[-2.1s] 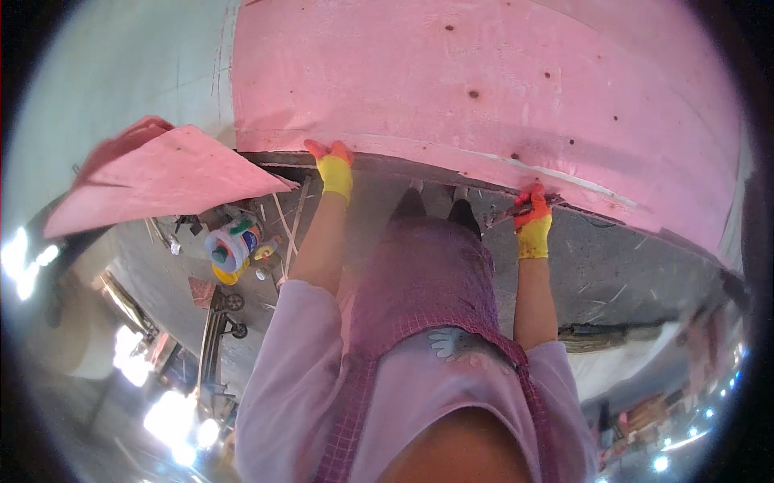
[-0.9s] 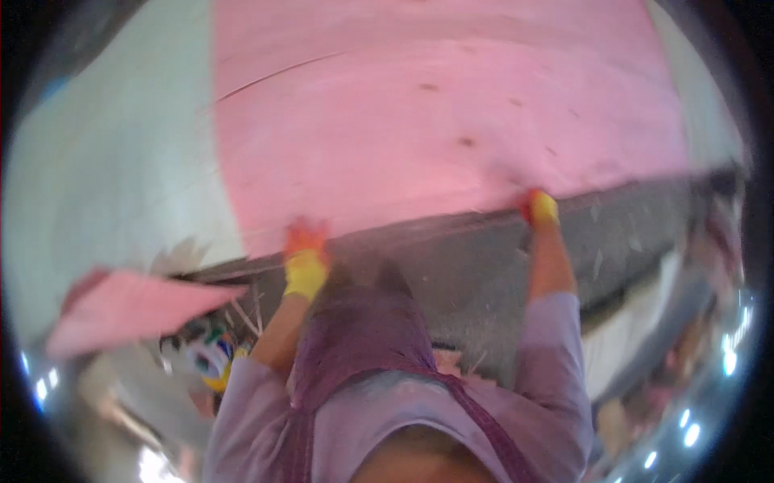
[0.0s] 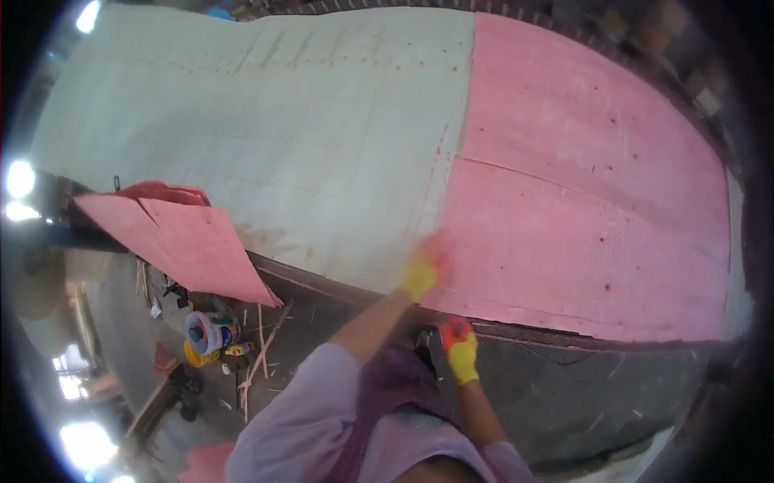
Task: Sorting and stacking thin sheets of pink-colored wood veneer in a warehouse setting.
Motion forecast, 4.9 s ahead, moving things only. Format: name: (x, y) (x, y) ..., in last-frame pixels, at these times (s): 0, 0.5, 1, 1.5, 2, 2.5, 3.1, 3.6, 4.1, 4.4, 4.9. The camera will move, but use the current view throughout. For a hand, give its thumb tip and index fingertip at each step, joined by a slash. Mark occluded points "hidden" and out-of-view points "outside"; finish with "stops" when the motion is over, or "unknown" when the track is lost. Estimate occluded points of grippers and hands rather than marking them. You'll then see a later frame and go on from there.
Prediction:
small metal scraper knife: (450, 328) (390, 316) (317, 384) (260, 430) (222, 457) (193, 453) (244, 474) outside outside outside outside
left hand: (439, 254)/(443, 234) (287, 253)/(289, 256) (297, 267)/(298, 265) (335, 231)/(358, 226) (417, 379)/(431, 379) outside outside outside outside outside outside
right hand: (446, 329)/(452, 322) (396, 295)/(392, 299) (408, 308)/(409, 305) (348, 402)/(359, 402) (218, 461)/(218, 465) (180, 448)/(182, 443) (246, 472)/(247, 477) (254, 480)/outside outside outside outside

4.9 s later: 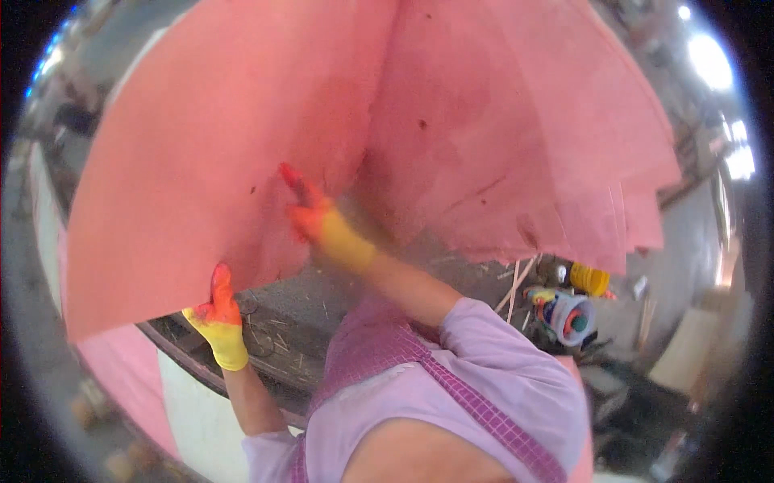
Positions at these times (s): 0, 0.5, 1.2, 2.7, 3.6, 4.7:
pink veneer sheet: (224, 151) (290, 87) (70, 285) (179, 453) (192, 463) (152, 435)
small metal scraper knife: (296, 193) (314, 200) (106, 229) (157, 412) (173, 393) (179, 412)
left hand: (219, 272)/(207, 264) (130, 270)/(115, 271) (103, 402)/(100, 394) (283, 442)/(287, 439) (270, 459)/(273, 456) (326, 442)/(345, 440)
right hand: (290, 214)/(288, 185) (312, 169)/(303, 185) (91, 214)/(90, 231) (156, 420)/(156, 416) (169, 400)/(169, 398) (180, 420)/(180, 421)

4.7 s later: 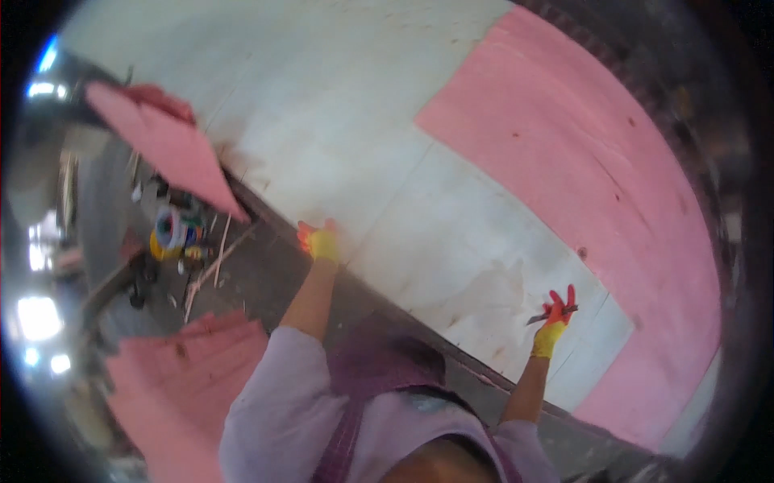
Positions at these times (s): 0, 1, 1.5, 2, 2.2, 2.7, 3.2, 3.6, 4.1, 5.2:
pink veneer sheet: (181, 405) (181, 405) (181, 405) (181, 405) (181, 405) (213, 439) (204, 445) (200, 447) (190, 452) (150, 425)
small metal scraper knife: (550, 314) (454, 289) hidden hidden hidden hidden (285, 406) (278, 444) hidden (184, 436)
left hand: (334, 220)/(308, 221) (274, 279)/(266, 270) (290, 396)/(285, 396) (254, 482)/outside outside outside outside (243, 474)/(247, 475) (242, 470)/(231, 466) (185, 373)/(191, 357)
right hand: (559, 302)/(569, 290) (448, 285)/(452, 266) (398, 339)/(394, 323) (345, 380)/(343, 367) (328, 388)/(327, 377) (326, 387)/(337, 379) (281, 409)/(287, 403) (280, 450)/(281, 443) (260, 466)/(249, 455) (205, 428)/(195, 413)

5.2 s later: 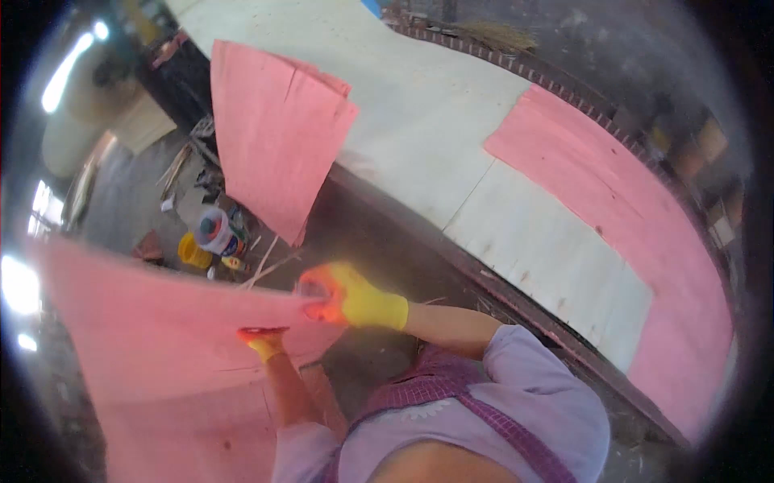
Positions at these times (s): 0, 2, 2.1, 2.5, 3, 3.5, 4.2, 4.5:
pink veneer sheet: (169, 356) (459, 61) (456, 60) (438, 84) (446, 88) (439, 88) (455, 101) (456, 100)
small metal scraper knife: (260, 331) (474, 101) (470, 104) (462, 153) (453, 143) (459, 175) (455, 163) (452, 166)
left hand: (237, 324)/(250, 309) (390, 52)/(394, 54) (387, 53)/(393, 55) (387, 112)/(387, 113) (382, 114)/(385, 114) (386, 119)/(388, 120) (388, 113)/(391, 117) (383, 111)/(387, 114)
right hand: (310, 308)/(309, 280) (494, 85)/(491, 87) (490, 91)/(491, 91) (480, 140)/(478, 144) (473, 132)/(470, 135) (477, 163)/(475, 166) (477, 155)/(476, 160) (472, 156)/(472, 162)

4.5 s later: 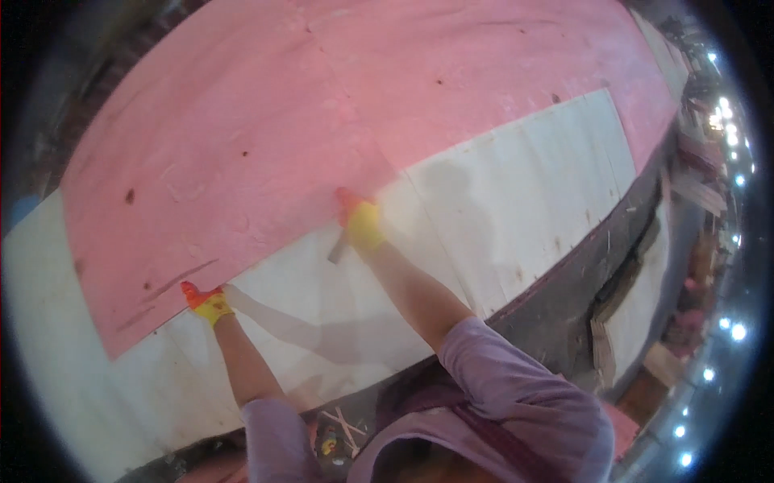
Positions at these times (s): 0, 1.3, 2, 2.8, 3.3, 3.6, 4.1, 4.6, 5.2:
pink veneer sheet: (218, 169) (187, 100) stops
pink veneer sheet: hidden (509, 481) (509, 481) (507, 479) (511, 457) (520, 447) (567, 445) (674, 340) (622, 231)
small metal scraper knife: (342, 242) (442, 317) (479, 469) outside hidden hidden hidden hidden hidden
left hand: (181, 284)/(184, 271) (324, 342)/(309, 301) (352, 243)/(348, 234) (523, 377)/(530, 369) (537, 443)/(532, 437) (532, 432)/(530, 427) (563, 444)/(563, 438) (661, 367)/(664, 365) (603, 288)/(603, 288)
right hand: (339, 193)/(347, 198) (436, 317)/(430, 294) (479, 468)/(482, 463) outside (481, 460)/(486, 458) (481, 464)/(489, 461) (506, 473)/(517, 469) (605, 399)/(619, 394) (627, 282)/(637, 272)

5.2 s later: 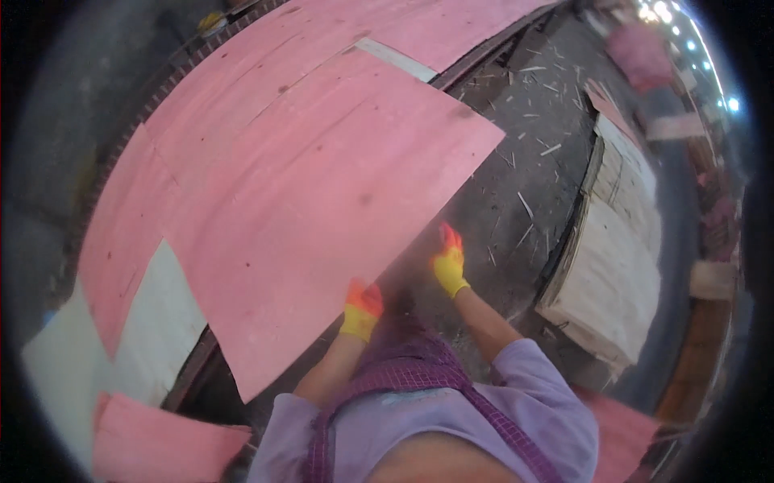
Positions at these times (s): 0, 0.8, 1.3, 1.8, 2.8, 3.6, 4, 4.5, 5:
pink veneer sheet: (321, 205) (327, 174) (348, 173) (353, 169) (353, 169) (375, 81) (344, 72) (348, 82) (382, 103)
small metal scraper knife: hidden hidden hidden hidden hidden (391, 100) (463, 95) (446, 81) (481, 111)
left hand: (354, 280)/(356, 280) (218, 330)/(221, 329) (248, 320)/(243, 316) (247, 319)/(243, 316) (266, 305)/(261, 302) (271, 176)/(262, 165) (221, 136)/(214, 127) (217, 166)/(206, 163) (295, 187)/(279, 195)
right hand: (437, 251)/(436, 229) (421, 201)/(406, 200) (449, 184)/(444, 183) (456, 191)/(450, 195) (462, 168)/(453, 170) (381, 102)/(376, 105) (453, 95)/(456, 92) (439, 84)/(450, 77) (445, 80)/(442, 77)

